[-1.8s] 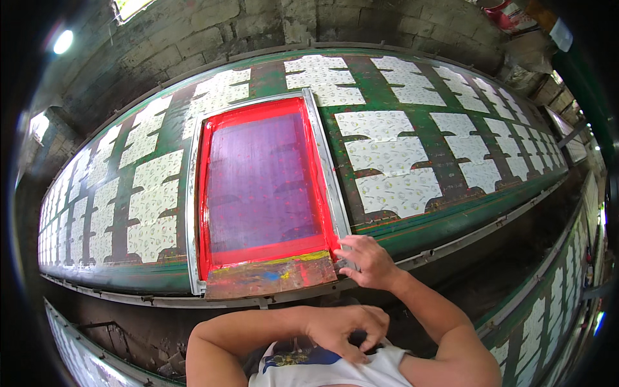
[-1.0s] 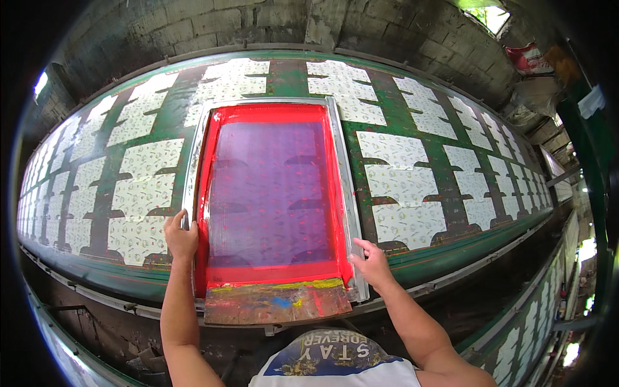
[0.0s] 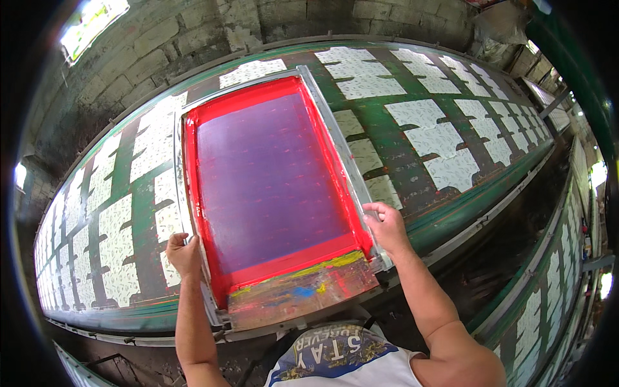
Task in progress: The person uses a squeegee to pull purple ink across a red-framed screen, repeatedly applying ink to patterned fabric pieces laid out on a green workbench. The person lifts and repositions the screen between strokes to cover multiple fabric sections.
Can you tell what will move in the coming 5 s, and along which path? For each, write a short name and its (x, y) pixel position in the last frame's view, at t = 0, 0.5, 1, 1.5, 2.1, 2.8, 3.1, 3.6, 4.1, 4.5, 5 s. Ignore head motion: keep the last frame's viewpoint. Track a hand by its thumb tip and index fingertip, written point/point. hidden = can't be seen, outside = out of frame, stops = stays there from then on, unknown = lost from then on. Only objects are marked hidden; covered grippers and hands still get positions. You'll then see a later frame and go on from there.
metal-framed printing screen with red border and purple mesh: (270, 184) (329, 172) (338, 176) (333, 180) (331, 180) (330, 176) (328, 172) (325, 172) (330, 180) stops
paint-stained wooden squeegee: (303, 292) (373, 272) (376, 270) (374, 263) (380, 264) (332, 150) (313, 107) (309, 97) (333, 149) (369, 234) (374, 267)
left hand: (193, 236)/(187, 236) (253, 228)/(246, 230) (257, 227)/(251, 231) (265, 223)/(250, 216) (272, 222)/(255, 212) (268, 225)/(254, 220) (267, 230)/(254, 224) (267, 233)/(254, 225) (264, 226)/(253, 222) (267, 218)/(258, 213) (264, 222)/(253, 211)
right hand: (364, 219)/(363, 209) (418, 204)/(415, 197) (421, 213)/(422, 199) (393, 270)/(379, 262) (386, 269)/(371, 263) (330, 154)/(321, 154) (309, 112)/(297, 112) (309, 102)/(300, 103) (332, 153)/(322, 154) (368, 236)/(354, 235) (367, 290)/(360, 267)

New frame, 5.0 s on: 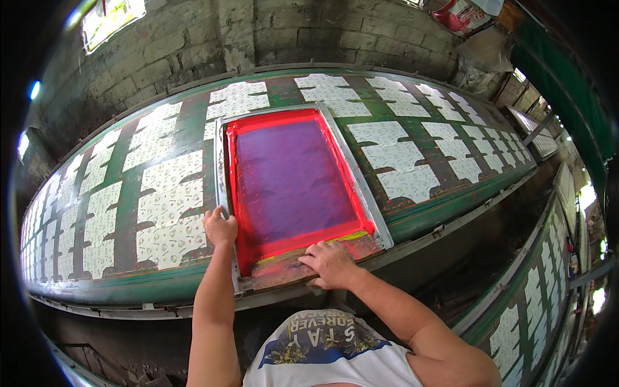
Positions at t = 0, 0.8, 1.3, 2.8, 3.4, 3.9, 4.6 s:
metal-framed printing screen with red border and purple mesh: (290, 184) (293, 182) (292, 182) (395, 158) (389, 166) (395, 159) (397, 159)
paint-stained wooden squeegee: (315, 261) (314, 268) (316, 269) (427, 227) (428, 223) (432, 210) (427, 206)
left hand: (227, 217)/(220, 208) (216, 225)/(210, 216) (221, 226)/(216, 216) (349, 194)/(350, 194) (349, 196)/(345, 193) (357, 189)/(342, 179) (357, 175)/(346, 176)
right hand: (310, 285)/(304, 261) (373, 225)/(372, 213) (373, 214)/(371, 210) (453, 192)/(450, 191) (449, 227)/(442, 216) (440, 211)/(429, 204) (431, 208)/(421, 202)

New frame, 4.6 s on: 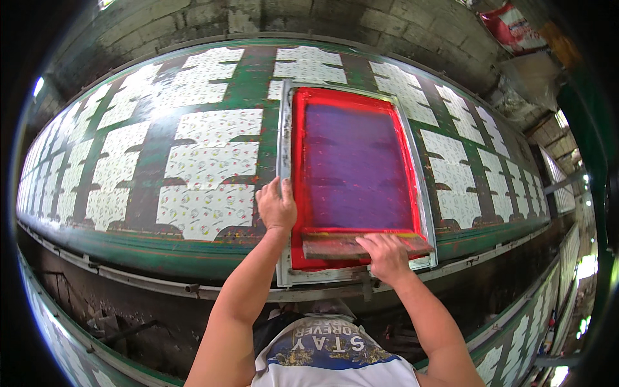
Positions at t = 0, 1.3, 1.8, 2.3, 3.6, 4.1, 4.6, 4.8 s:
metal-framed printing screen with red border and purple mesh: (353, 171) (350, 166) (350, 174) (353, 177) (357, 175) (368, 166) (421, 168) (438, 172)
paint-stained wooden squeegee: (368, 247) (353, 101) (361, 155) (372, 245) (357, 272) (368, 270) (424, 256) (442, 256)
left hand: (285, 181)/(278, 177) (279, 195)/(273, 189) (278, 191)/(273, 188) (280, 185)/(275, 181) (267, 200)/(264, 186) (265, 197)/(263, 189) (337, 192)/(335, 186) (367, 197)/(365, 192)
right hand: (375, 251)/(362, 239) (354, 101)/(344, 99) (363, 157)/(352, 153) (371, 247)/(360, 242) (421, 234)/(421, 223) (438, 227)/(436, 221) (467, 218)/(466, 214) (477, 221)/(476, 218)

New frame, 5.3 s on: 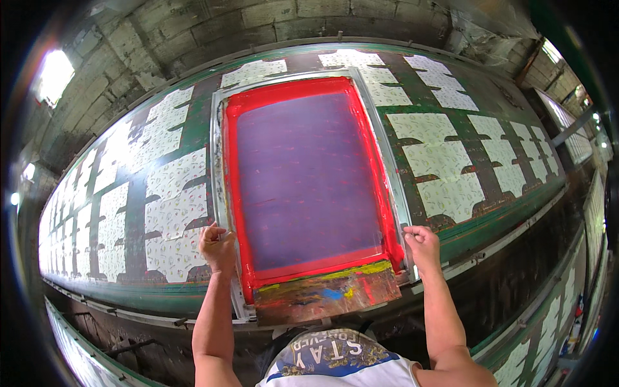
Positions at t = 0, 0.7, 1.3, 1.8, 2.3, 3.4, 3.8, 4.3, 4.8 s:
metal-framed printing screen with red border and purple mesh: (306, 181) (309, 191) (296, 190) (302, 191) (307, 189) (309, 190) (309, 194) (313, 197) (315, 188)
paint-stained wooden squeegee: (328, 294) (331, 296) (335, 278) (327, 266) (305, 143) (305, 128) (324, 201) (339, 282) (339, 293)
left hand: (229, 234)/(223, 233) (245, 237)/(239, 231) (252, 226)/(242, 216) (234, 220)/(235, 217) (230, 226)/(230, 225) (232, 227)/(229, 227) (236, 221)/(230, 217) (244, 223)/(237, 215) (235, 225)/(228, 217)
right hand: (406, 236)/(405, 231) (362, 313)/(350, 305) (354, 281)/(334, 272) (341, 270)/(322, 260) (307, 142)/(297, 140) (308, 128)/(301, 128) (330, 201)/(314, 200) (347, 283)/(333, 276) (362, 304)/(347, 290)

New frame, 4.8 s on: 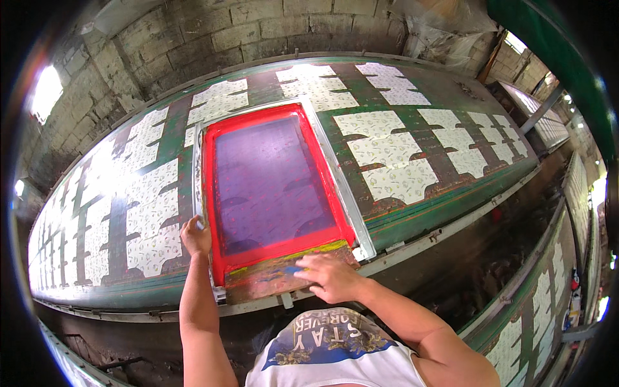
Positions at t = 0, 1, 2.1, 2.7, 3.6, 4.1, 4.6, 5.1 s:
metal-framed printing screen with red border and purple mesh: (273, 188) (270, 184) (381, 153) (386, 152) (385, 153) (389, 155) (386, 153) (382, 151)
paint-stained wooden squeegee: (292, 274) (296, 280) (414, 234) (420, 231) (429, 211) (420, 215) (380, 135) (362, 99)
left hand: (203, 225)/(198, 217) (205, 234)/(199, 226) (320, 199)/(315, 197) (332, 196)/(330, 195) (347, 190)/(344, 186) (338, 179)/(335, 179) (338, 183)/(334, 185) (341, 186)/(335, 188)
right hand: (316, 284)/(298, 270) (360, 222)/(356, 212) (451, 187)/(447, 182) (453, 190)/(451, 183) (441, 208)/(426, 206) (429, 217)/(416, 209) (383, 134)/(373, 131) (364, 98)/(353, 97)

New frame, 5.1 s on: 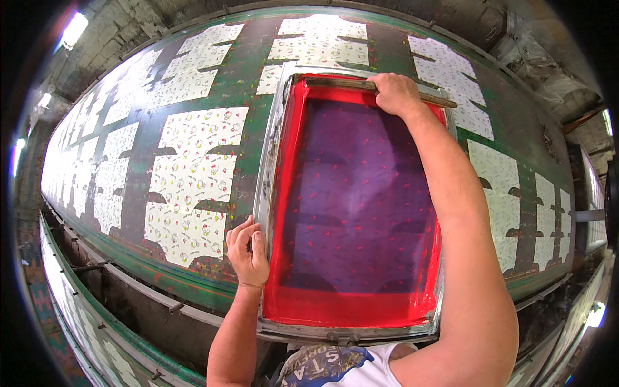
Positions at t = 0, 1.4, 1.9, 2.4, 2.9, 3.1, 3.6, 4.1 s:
metal-framed printing screen with red border and purple mesh: (360, 193) (367, 210) (367, 199) (359, 193) (367, 205) (372, 206) (436, 203) (489, 212)
paint-stained wooden squeegee: (383, 90) (370, 294) (356, 320) (354, 322) (354, 324) (356, 327) (414, 319) (471, 308)
left hand: (257, 232)/(257, 226) (273, 211)/(267, 202) (266, 214)/(261, 200) (258, 218)/(250, 204) (261, 225)/(257, 212) (261, 225)/(256, 215) (305, 217)/(301, 215) (416, 239)/(415, 239)
right hand: (382, 90)/(367, 83) (366, 305)/(354, 296) (337, 341)/(343, 321) (434, 291)/(449, 276) (439, 280)/(442, 268) (450, 282)/(451, 271) (482, 270)/(485, 261) (515, 269)/(515, 263)

